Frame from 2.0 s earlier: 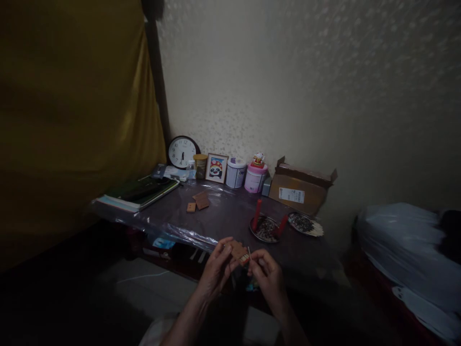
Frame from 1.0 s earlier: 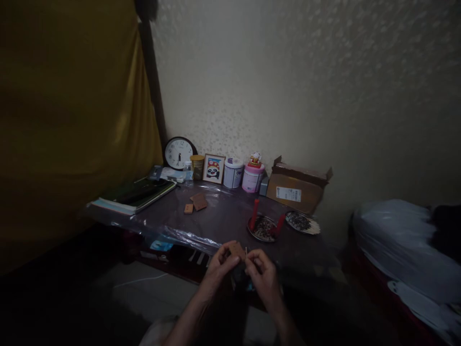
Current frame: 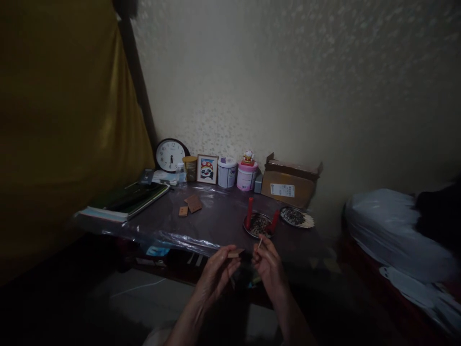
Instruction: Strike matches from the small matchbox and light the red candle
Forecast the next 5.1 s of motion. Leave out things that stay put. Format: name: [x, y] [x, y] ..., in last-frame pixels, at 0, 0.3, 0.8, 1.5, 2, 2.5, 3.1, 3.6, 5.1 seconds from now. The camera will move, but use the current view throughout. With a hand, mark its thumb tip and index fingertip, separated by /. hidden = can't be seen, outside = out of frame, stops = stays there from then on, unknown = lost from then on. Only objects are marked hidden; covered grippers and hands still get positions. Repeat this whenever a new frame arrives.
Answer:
small brown matchbox: [240, 255] [243, 254] [240, 253] [237, 254] [239, 254] [234, 253] [238, 252] [227, 258] [211, 269]
wooden matchstick: [261, 241] [261, 244] [250, 249] [245, 251] [250, 252] [259, 245] [245, 247] [257, 241] [260, 227]
left hand: [227, 250]/[234, 246] [232, 254]/[236, 248] [236, 258]/[237, 249] [227, 261]/[233, 253] [227, 259]/[233, 252] [227, 257]/[229, 251] [230, 258]/[233, 250] [221, 263]/[224, 256] [205, 269]/[212, 263]
right hand: [258, 248]/[260, 238] [258, 246]/[262, 241] [254, 252]/[252, 250] [255, 259]/[250, 256] [258, 264]/[253, 257] [264, 251]/[259, 250] [255, 257]/[248, 254] [267, 247]/[262, 246] [267, 231]/[267, 231]

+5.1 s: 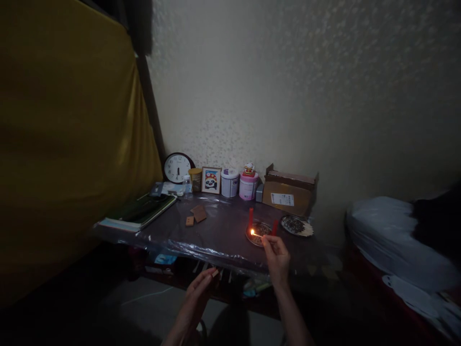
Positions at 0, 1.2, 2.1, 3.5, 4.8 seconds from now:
small brown matchbox: [215, 275] [221, 261] [229, 233] [226, 228] [226, 227]
wooden matchstick: [259, 235] [263, 231] [258, 231] [260, 208] [257, 207]
left hand: [210, 275]/[216, 269] [213, 261]/[218, 256] [225, 233]/[227, 230] [219, 230]/[222, 227] [220, 229]/[223, 227]
right hand: [264, 239]/[265, 239] [269, 235]/[270, 235] [262, 235]/[264, 238] [265, 210]/[266, 213] [262, 207]/[261, 210]

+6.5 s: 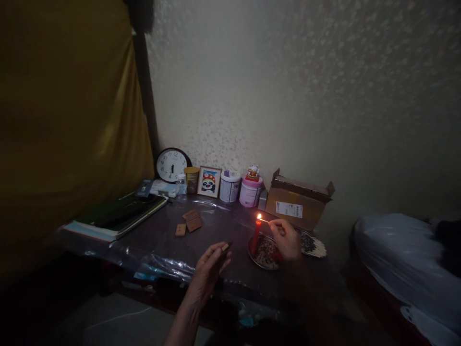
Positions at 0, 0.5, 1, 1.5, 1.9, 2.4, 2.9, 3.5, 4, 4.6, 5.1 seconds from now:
small brown matchbox: [226, 247] [226, 248] [225, 246] [222, 247] [222, 249] [224, 250] [226, 251] [227, 251] [228, 252] [241, 273] [245, 287]
wooden matchstick: [265, 221] [266, 220] [274, 228] [269, 270] [277, 283] [331, 259] [328, 249] [321, 249] hidden hidden hidden
left hand: [220, 249]/[224, 245] [220, 249]/[223, 245] [218, 248]/[222, 244] [216, 249]/[220, 244] [215, 249]/[220, 245] [218, 249]/[222, 245] [222, 250]/[225, 246] [222, 251]/[225, 247] [223, 251]/[226, 247] [237, 277]/[238, 267] [243, 293]/[243, 279]
right hand: [271, 223]/[269, 224] [273, 223]/[271, 224] [287, 228]/[288, 233] [281, 260]/[283, 270] [287, 277]/[289, 284] [340, 263]/[337, 266] [334, 251]/[331, 254] [326, 248]/[323, 252] [336, 246]/[331, 247] [246, 282]/[246, 276] [248, 293]/[248, 286]

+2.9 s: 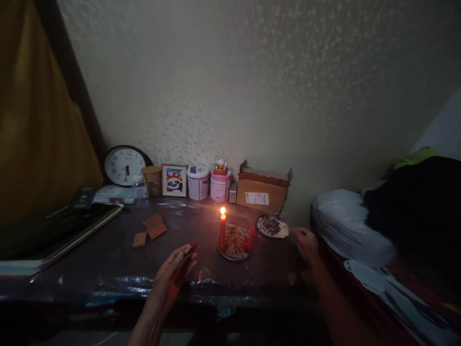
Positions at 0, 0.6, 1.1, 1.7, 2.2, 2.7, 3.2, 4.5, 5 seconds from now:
small brown matchbox: [189, 252] [190, 252] [192, 253] [203, 272] [209, 285] [209, 288] [211, 289] [209, 286] [210, 286]
left hand: [183, 252]/[188, 247] [184, 253]/[190, 247] [185, 253]/[190, 248] [198, 278]/[202, 266] [206, 292]/[208, 277] [206, 297]/[208, 278] [208, 301]/[211, 277] [208, 299]/[210, 276] [208, 297]/[210, 274]
right hand: [295, 229]/[293, 232] [289, 228]/[287, 231] [295, 225]/[292, 226] [208, 280]/[207, 275] [211, 291]/[211, 284] [210, 298]/[212, 283] stops

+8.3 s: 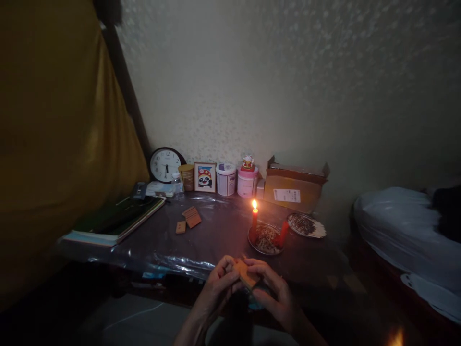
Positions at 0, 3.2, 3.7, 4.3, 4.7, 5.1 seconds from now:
small brown matchbox: [246, 274] hidden [235, 265] [241, 264] stops

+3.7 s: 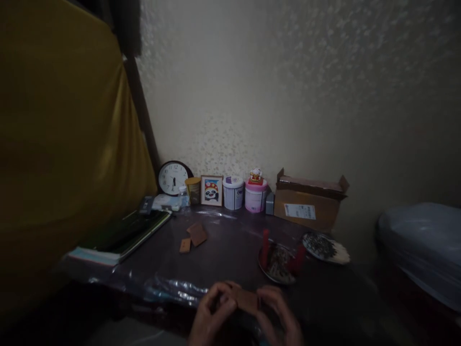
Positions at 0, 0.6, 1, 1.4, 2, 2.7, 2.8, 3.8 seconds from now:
small brown matchbox: [245, 300] [251, 300] [250, 300] [251, 304] [253, 305] [254, 308] stops
left hand: [235, 301]/[232, 301] [238, 302]/[236, 305] [242, 306]/[238, 302] [247, 311]/[240, 305] [249, 316]/[241, 308] [252, 319]/[244, 311] stops
right hand: [259, 308]/[258, 296] [267, 315]/[267, 300] [267, 315]/[264, 309] [269, 313]/[265, 316] [271, 314]/[268, 319] [271, 315]/[269, 322] [272, 315]/[270, 322] [275, 320]/[273, 324]

